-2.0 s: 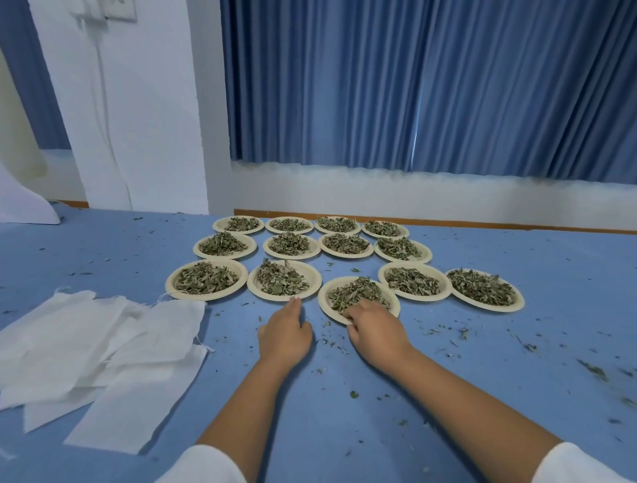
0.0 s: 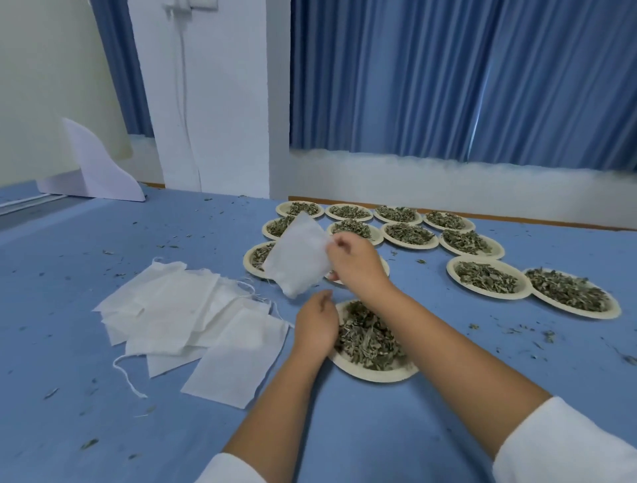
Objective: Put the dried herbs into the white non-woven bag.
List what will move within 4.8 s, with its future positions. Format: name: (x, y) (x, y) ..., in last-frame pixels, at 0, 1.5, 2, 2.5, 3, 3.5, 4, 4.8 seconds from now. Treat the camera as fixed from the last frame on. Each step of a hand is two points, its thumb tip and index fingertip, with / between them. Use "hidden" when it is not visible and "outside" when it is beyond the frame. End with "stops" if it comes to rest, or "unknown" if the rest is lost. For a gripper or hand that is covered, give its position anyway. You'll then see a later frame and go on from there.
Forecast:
beige paper plate: (374, 341) (424, 350) stops
white non-woven drawstring bag: (298, 255) (395, 276) (376, 265) (371, 259) (378, 261) (388, 259) (380, 261) (378, 279)
left hand: (324, 298)/(329, 293) (391, 288)/(393, 284) (352, 269)/(365, 267) (370, 258)/(364, 240) (369, 270)/(379, 267) (344, 273)/(362, 281) (389, 272)/(382, 278) (366, 271)/(371, 270)
right hand: (330, 244)/(324, 255) (402, 282)/(404, 265) (396, 282)/(397, 269) (376, 269)/(367, 270) (389, 264)/(387, 263) (401, 265)/(396, 272) (382, 279)/(371, 282) (400, 281)/(402, 291)

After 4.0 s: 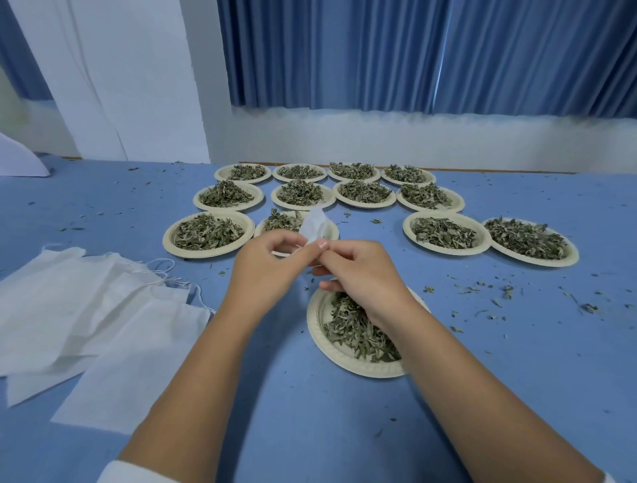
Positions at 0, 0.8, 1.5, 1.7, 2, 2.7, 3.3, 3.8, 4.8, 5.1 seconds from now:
white non-woven drawstring bag: (314, 226) (314, 248) (324, 255) (316, 245) (322, 255) (324, 256) (324, 259) (340, 275) (310, 266) (343, 283)
clump of dried herbs: hidden (373, 291) (379, 285) (380, 270) (369, 266) (371, 279) (364, 276) (369, 277) (359, 279) (362, 282)
left hand: (322, 238)/(315, 247) (294, 240)/(301, 237) (320, 258)/(325, 258) (300, 248)/(305, 254) (327, 261)/(329, 266) (355, 269)/(361, 275) (349, 262)/(353, 264) (353, 270)/(357, 272) (348, 261)/(356, 264) (357, 269)/(361, 272)
right hand: (315, 247)/(301, 252) (337, 248)/(338, 260) (365, 284)/(360, 254) (367, 266)/(369, 249) (358, 260)/(360, 246) (353, 278)/(362, 272) (352, 269)/(362, 252) (351, 273)/(359, 269) (348, 274)/(349, 258) (347, 277)/(352, 274)

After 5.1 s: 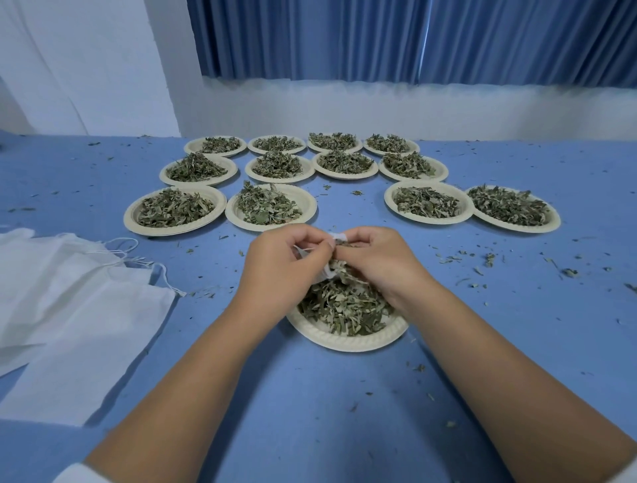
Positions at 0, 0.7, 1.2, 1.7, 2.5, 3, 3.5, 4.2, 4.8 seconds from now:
white non-woven drawstring bag: (317, 255) (311, 247) (312, 250) (314, 251) (316, 249) (315, 250) (305, 244) (296, 240) (312, 255)
clump of dried herbs: (337, 254) (323, 244) (320, 247) (319, 249) (316, 252) hidden hidden hidden hidden
clump of dried herbs: hidden hidden hidden hidden (330, 292) (330, 292) (330, 292) (336, 267) (342, 218)
left hand: (331, 240)/(335, 242) (310, 228)/(317, 233) (309, 226)/(317, 229) (311, 231)/(320, 233) (309, 228)/(315, 231) (308, 225)/(315, 227) (290, 221)/(299, 224) (282, 217)/(290, 221) (311, 228)/(317, 230)
right hand: (323, 250)/(328, 246) (325, 248)/(330, 244) (329, 235)/(320, 236) (318, 245)/(318, 252) (343, 223)/(340, 225) (322, 238)/(312, 244) (315, 270)/(327, 264) (325, 263)/(334, 245) (330, 218)/(345, 197)

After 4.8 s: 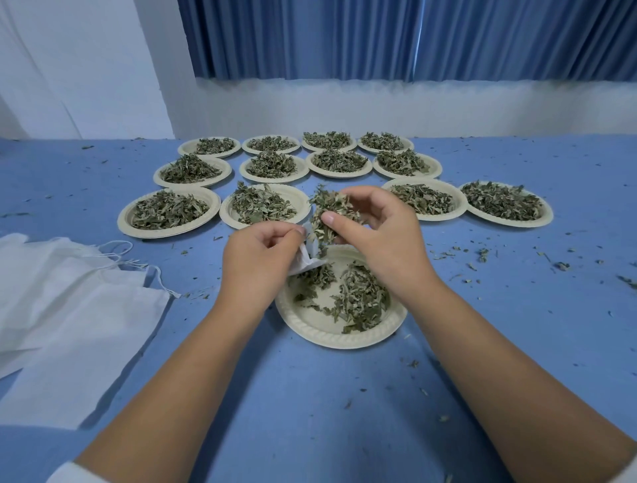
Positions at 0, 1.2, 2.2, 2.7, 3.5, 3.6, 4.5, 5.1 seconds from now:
white non-woven drawstring bag: (306, 254) (303, 257) (308, 253) (322, 258) (316, 251) (318, 251) (295, 242) (293, 243)
clump of dried herbs: (333, 216) (322, 255) (315, 249) (328, 245) (318, 246) (320, 247) (294, 238) (292, 237)
clump of dried herbs: (315, 281) (315, 281) (315, 281) (315, 281) (315, 281) (315, 281) (314, 275) (328, 267)
left hand: (303, 227)/(310, 229) (304, 233)/(314, 232) (299, 228)/(306, 228) (317, 237)/(324, 242) (306, 225)/(316, 226) (312, 227)/(321, 228) (278, 220)/(285, 221) (277, 220)/(283, 221)
right hand: (322, 217)/(336, 195) (308, 254)/(313, 232) (313, 257)/(320, 243) (319, 257)/(331, 250) (309, 240)/(301, 240) (310, 241)/(304, 240) (293, 288)/(298, 265) (315, 266)/(311, 260)

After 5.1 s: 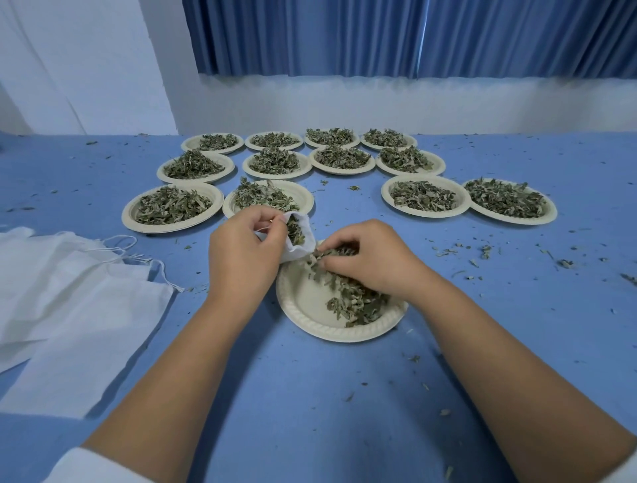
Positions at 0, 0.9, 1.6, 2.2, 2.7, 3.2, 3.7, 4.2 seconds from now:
white non-woven drawstring bag: (296, 238) (308, 253) (309, 250) (317, 251) (313, 246) (320, 246) (327, 253) (306, 241)
clump of dried herbs: (330, 262) (331, 252) (321, 244) (326, 247) (319, 243) (324, 246) (315, 242) (306, 239)
left hand: (280, 215)/(286, 216) (312, 231)/(322, 235) (308, 226)/(316, 226) (314, 231)/(323, 231) (306, 223)/(316, 226) (313, 224)/(321, 223) (321, 235)/(328, 235) (292, 217)/(299, 219)
right hand: (317, 261)/(313, 256) (318, 243)/(314, 246) (321, 237)/(315, 231) (314, 247)/(326, 244) (325, 240)/(317, 234) (312, 239)/(322, 228) (316, 245)/(332, 248) (320, 230)/(328, 241)

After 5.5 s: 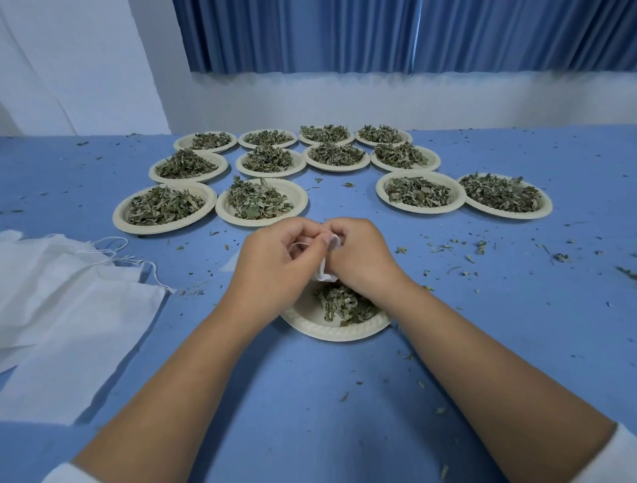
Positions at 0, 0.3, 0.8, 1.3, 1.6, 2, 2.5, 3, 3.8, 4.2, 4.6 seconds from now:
white non-woven drawstring bag: (322, 258) (310, 248) (299, 245) (291, 244) (292, 245) (287, 236) (298, 245) (302, 250) (306, 240) (311, 248) (309, 247)
clump of dried herbs: (347, 302) (347, 302) (344, 296) (333, 284) (336, 277) (343, 260) (311, 236) (309, 245) (306, 240) hidden hidden
left hand: (326, 235)/(334, 238) (298, 222)/(309, 224) (291, 220)/(298, 223) (283, 218)/(291, 222) (284, 219)/(292, 223) (274, 209)/(282, 215) (287, 220)/(295, 221) (300, 227)/(311, 228) (296, 217)/(305, 219) (306, 224)/(316, 224) (300, 222)/(310, 224)
right hand: (315, 250)/(318, 254) (307, 252)/(310, 252) (316, 305)/(314, 275) (307, 297)/(305, 277) (311, 276)/(309, 264) (325, 247)/(325, 241) (310, 238)/(312, 225) (307, 250)/(305, 234) (313, 220)/(316, 220) (301, 245)/(306, 250) (301, 247)/(306, 256)

